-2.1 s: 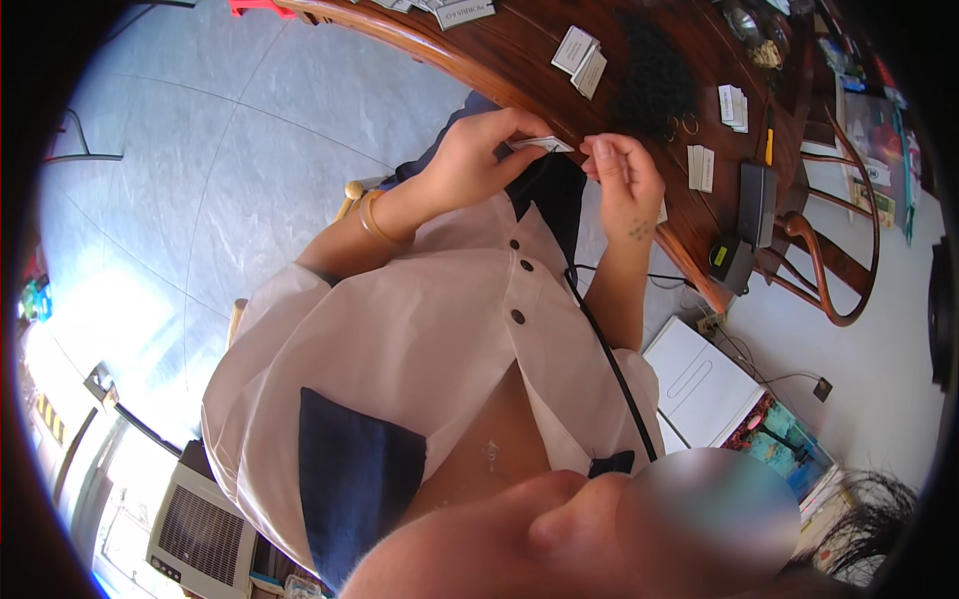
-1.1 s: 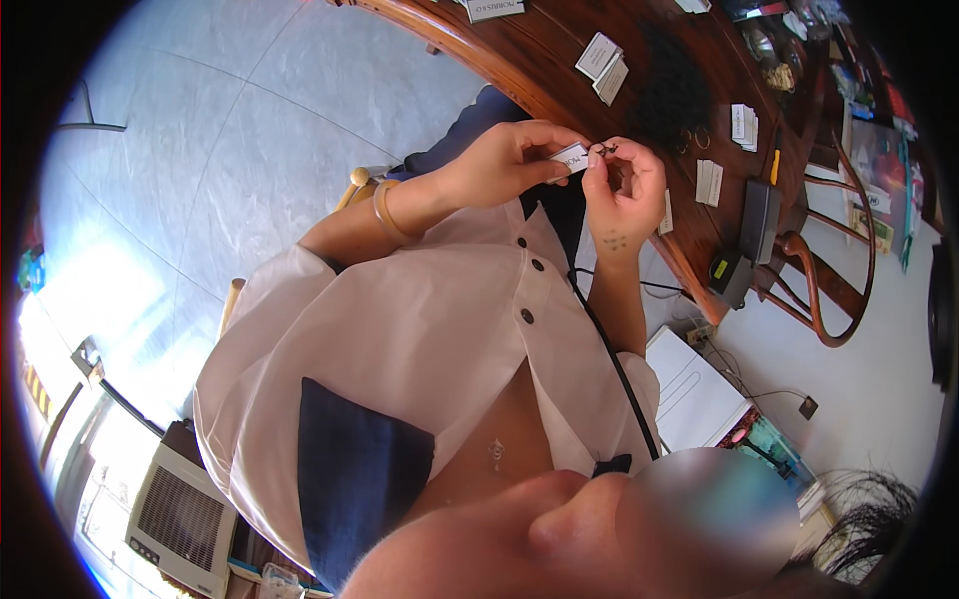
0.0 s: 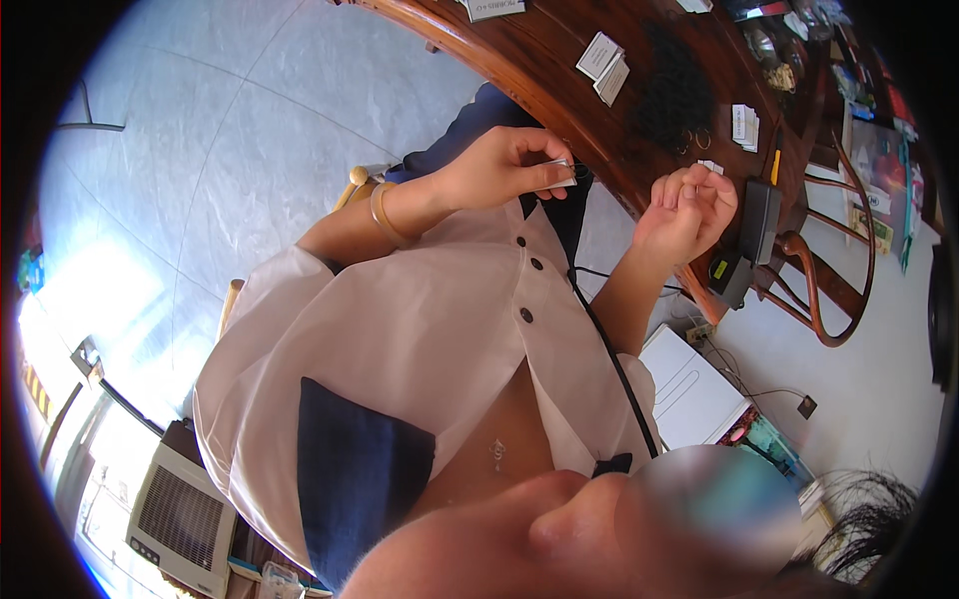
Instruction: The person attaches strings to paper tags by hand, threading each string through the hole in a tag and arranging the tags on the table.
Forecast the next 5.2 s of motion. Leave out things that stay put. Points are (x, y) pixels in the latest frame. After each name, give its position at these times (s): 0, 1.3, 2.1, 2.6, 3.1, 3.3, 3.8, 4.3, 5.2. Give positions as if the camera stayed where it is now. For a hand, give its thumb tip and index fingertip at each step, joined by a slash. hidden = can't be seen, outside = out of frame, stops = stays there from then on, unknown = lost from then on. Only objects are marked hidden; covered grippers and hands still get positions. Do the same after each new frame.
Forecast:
white paper tag set: (560, 178) (568, 182) hidden hidden (547, 208) (550, 215) (568, 179) (566, 187) (552, 201)
black string: (587, 171) (612, 181) (610, 172) (581, 171) (572, 199) (580, 201) (587, 186) (594, 171) (602, 195)
left hand: (564, 175)/(567, 175) (564, 190)/(572, 179) (570, 184)/(581, 177) (568, 166)/(578, 159) (566, 186)/(570, 190) (563, 204)/(566, 207) (560, 157)/(574, 163) (567, 171)/(581, 171) (565, 181)/(572, 194)
right hand: (691, 186)/(712, 176) (606, 175)/(604, 176) (606, 176)/(619, 167) (586, 186)/(598, 171) (572, 204)/(590, 189) (572, 207)/(591, 185) (576, 176)/(586, 163) (617, 169)/(624, 160) (566, 192)/(571, 172)

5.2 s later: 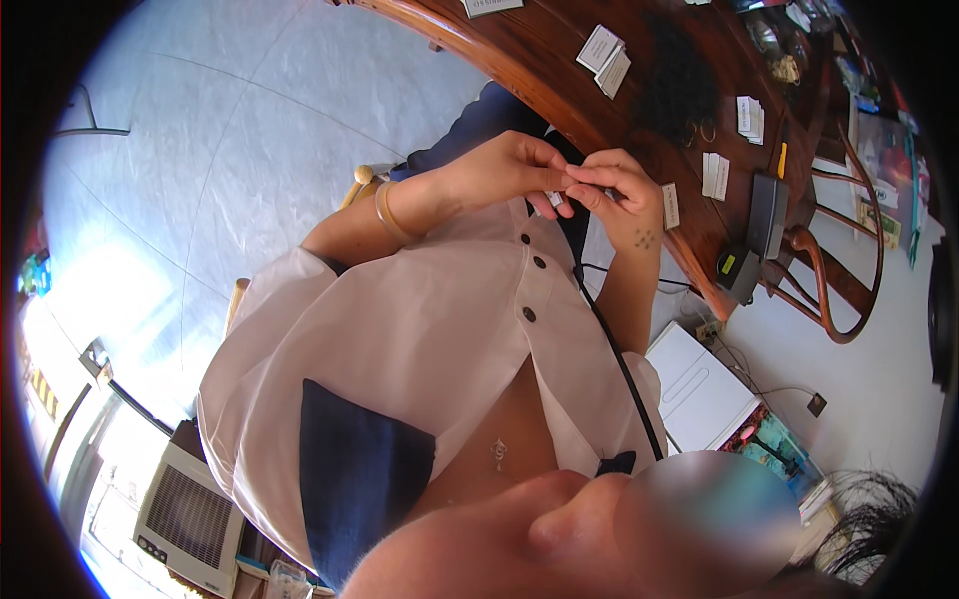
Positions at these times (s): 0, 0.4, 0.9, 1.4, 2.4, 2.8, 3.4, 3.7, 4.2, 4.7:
white paper tag set: (554, 198) (539, 201) (527, 100) (510, 4) stops
white paper tag: hidden hidden (616, 74) (616, 74) (624, 86) (559, 150) (572, 152) (565, 143) (581, 143) (577, 163)
printed paper tag: (670, 205) (670, 205) (670, 205) (670, 205) (670, 205) (670, 205) (667, 194) (654, 183) (589, 161) (580, 165)
left hand: (568, 177)/(575, 190) (559, 186)/(561, 194) (522, 53)/(528, 44) (548, 74)/(560, 59) (551, 125)/(566, 111) (554, 138)/(561, 149) (562, 142)/(580, 142) (555, 134)/(574, 133) (572, 147)/(593, 142) (569, 150)/(586, 153)
right hand: (568, 188)/(574, 168) (582, 181)/(585, 175) (597, 173)/(610, 158) (644, 229)/(685, 215) (600, 109)/(644, 61) (598, 217)/(635, 187) (660, 205)/(670, 212) (645, 202)/(656, 202) (577, 174)/(589, 177) (567, 189)/(603, 149)

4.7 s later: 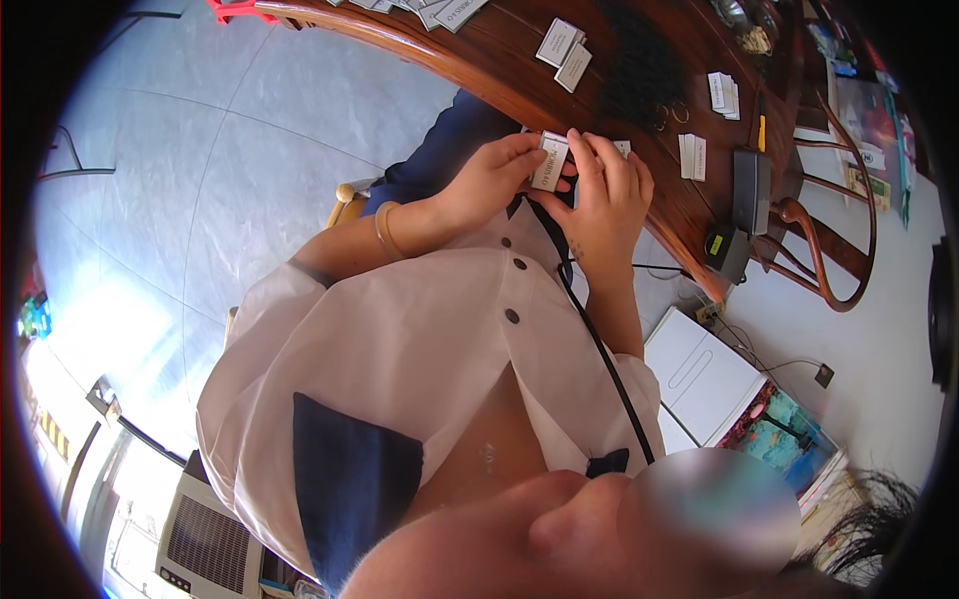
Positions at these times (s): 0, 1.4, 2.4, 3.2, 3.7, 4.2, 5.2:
white paper tag: (548, 160) (557, 164) (541, 131) (549, 148) (543, 139) (554, 134) (542, 162)
printed paper tag: (550, 162) (561, 164) (540, 131) (548, 149) (543, 141) (552, 135) (542, 163)
black string: hidden (653, 128) (625, 158) (562, 157) (558, 140) (559, 138) (547, 177)
left hand: (541, 148)/(559, 149) (535, 171)/(561, 173) (537, 139)/(542, 138) (546, 155)/(549, 152) (538, 148)/(532, 118) (531, 142)/(543, 130) (535, 165)/(541, 154)
right hand: (543, 187)/(573, 143) (652, 142)/(655, 138) (634, 163)/(639, 163) (557, 167)/(564, 162) (562, 146)/(572, 144) (557, 141)/(568, 139) (568, 150)/(561, 142)

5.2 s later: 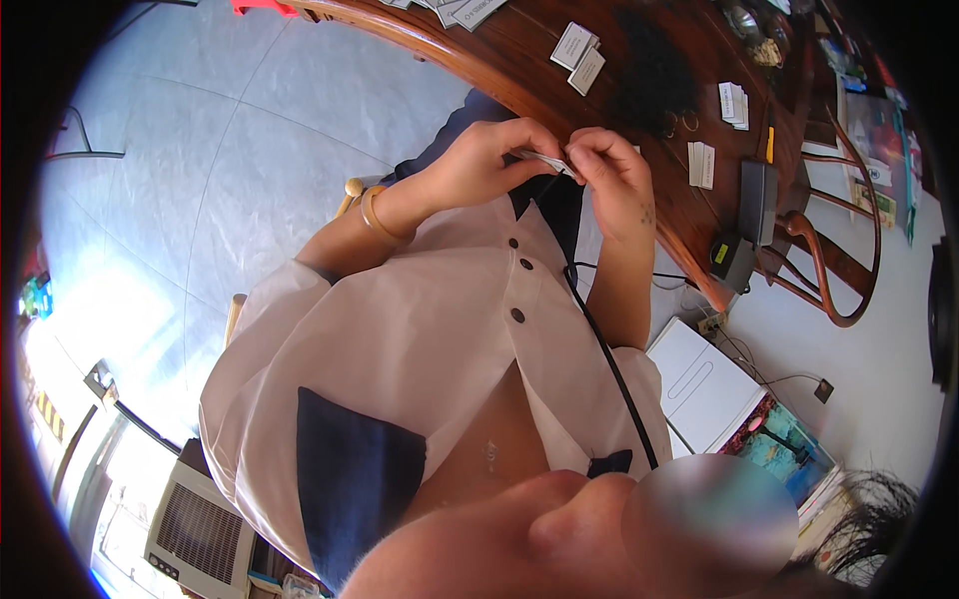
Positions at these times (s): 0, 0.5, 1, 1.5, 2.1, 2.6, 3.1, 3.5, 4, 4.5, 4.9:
white paper tag: (551, 162) (546, 145) (547, 164) (537, 170) (549, 165) (550, 164) (557, 181) (555, 172) hidden hidden hidden
printed paper tag: (551, 162) (546, 145) (548, 167) (538, 173) (549, 165) (550, 164) (557, 181) (555, 172) hidden hidden hidden
black string: (556, 178) (573, 160) (589, 143) (574, 158) (595, 160) (604, 169) (604, 166) (608, 184) (592, 167) (557, 154) (561, 187)
left hand: (544, 166)/(551, 155) (548, 160)/(551, 138) (555, 155)/(563, 146) (551, 157)/(560, 161) (554, 168)/(560, 167) (552, 167)/(558, 162) (557, 188)/(563, 182) (552, 175)/(554, 171) (554, 180)/(573, 156) (552, 156)/(559, 157) (554, 172)/(563, 177)
right hand: (577, 152)/(571, 144) (569, 152)/(562, 141) (572, 151)/(591, 136) (578, 162)/(590, 140) (628, 170)/(630, 147) (581, 163)/(587, 156) (575, 167)/(568, 166) (606, 180)/(599, 179) (583, 167)/(586, 157) (549, 189)/(552, 181) (568, 195)/(579, 182)

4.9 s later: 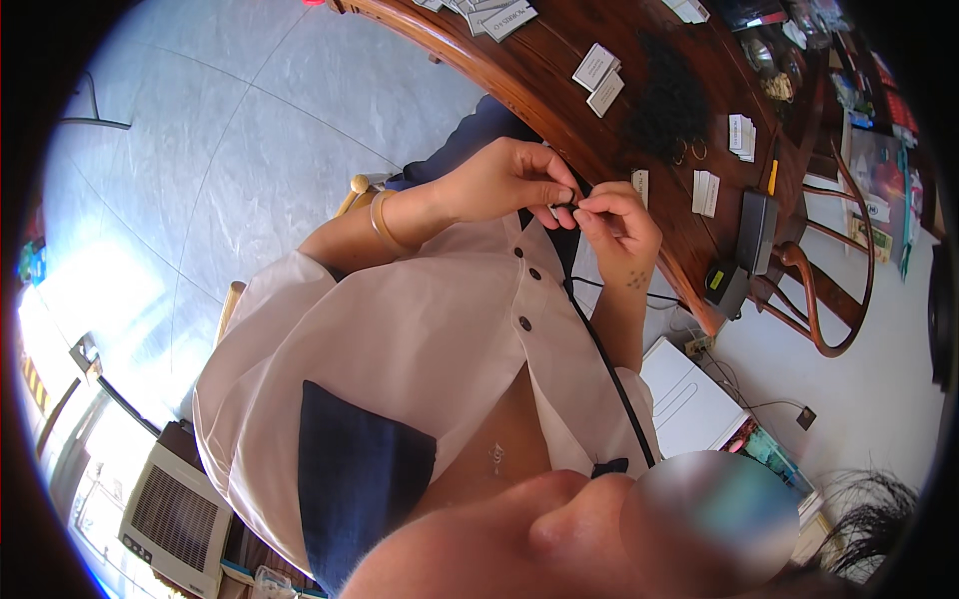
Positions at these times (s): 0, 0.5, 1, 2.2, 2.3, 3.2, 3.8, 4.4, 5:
white paper tag: hidden hidden (558, 194) (550, 211) (547, 211) (535, 99) (523, 26) stops
printed paper tag: hidden hidden (558, 194) (550, 211) (547, 211) (535, 99) (523, 26) stops
black string: (571, 205) (579, 185) (590, 183) (602, 201) (602, 198) hidden hidden hidden hidden
white paper tag: hidden hidden (605, 94) (605, 94) (605, 94) (605, 94) (605, 94) (613, 102) (548, 167)
left hand: (566, 189)/(574, 195) (566, 189)/(574, 188) (561, 177)/(577, 177) (566, 196)/(571, 206) (565, 197)/(569, 206) (533, 56)/(538, 29) (546, 142)/(557, 134) (546, 135)/(557, 128) (555, 155)/(567, 167)
right hand: (576, 213)/(588, 201) (570, 198)/(583, 193) (604, 180)/(609, 174) (575, 201)/(579, 192) (578, 200)/(581, 191) (651, 181)/(661, 167) (594, 120)/(626, 86) (591, 122)/(637, 78) (614, 220)/(639, 199)

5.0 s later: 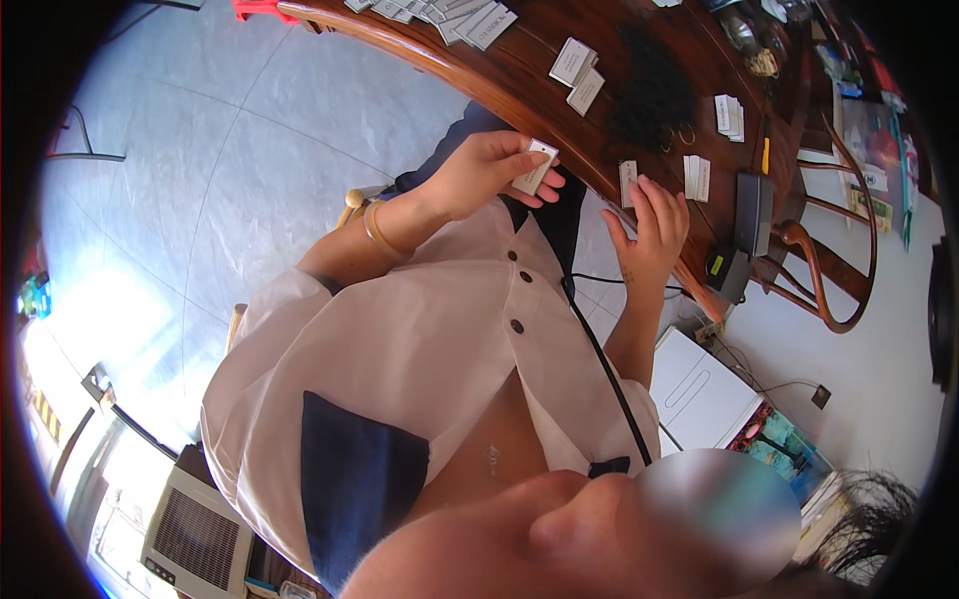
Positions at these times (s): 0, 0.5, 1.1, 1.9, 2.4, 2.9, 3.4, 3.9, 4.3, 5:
white paper tag: (533, 166) (535, 169) (555, 160) (559, 171) (559, 176) (546, 162) (550, 143) (559, 156) (558, 157) (568, 146)
printed paper tag: (628, 183) (653, 193) (553, 165) (559, 173) (564, 174) (551, 161) (553, 142) (563, 157) (560, 158) (569, 147)
black string: hidden hidden hidden hidden hidden hidden (645, 151) (604, 157) (567, 163) (565, 155)
left hand: (539, 153)/(553, 164) (537, 152)/(552, 161) (540, 152)/(566, 156) (552, 170)/(577, 178) (547, 190)/(557, 185) (537, 170)/(547, 168) (546, 164)/(554, 152) (546, 168)/(556, 162) (545, 169)/(554, 165) (542, 158)/(554, 144)
right hand: (606, 213)/(629, 189) (651, 210)/(654, 205) (547, 194)/(562, 179) (553, 192)/(578, 150) (586, 200)/(614, 174) (650, 136)/(649, 123) (653, 155)/(656, 150) (581, 185)/(590, 151) (577, 175)/(581, 170) (567, 157)/(577, 155)

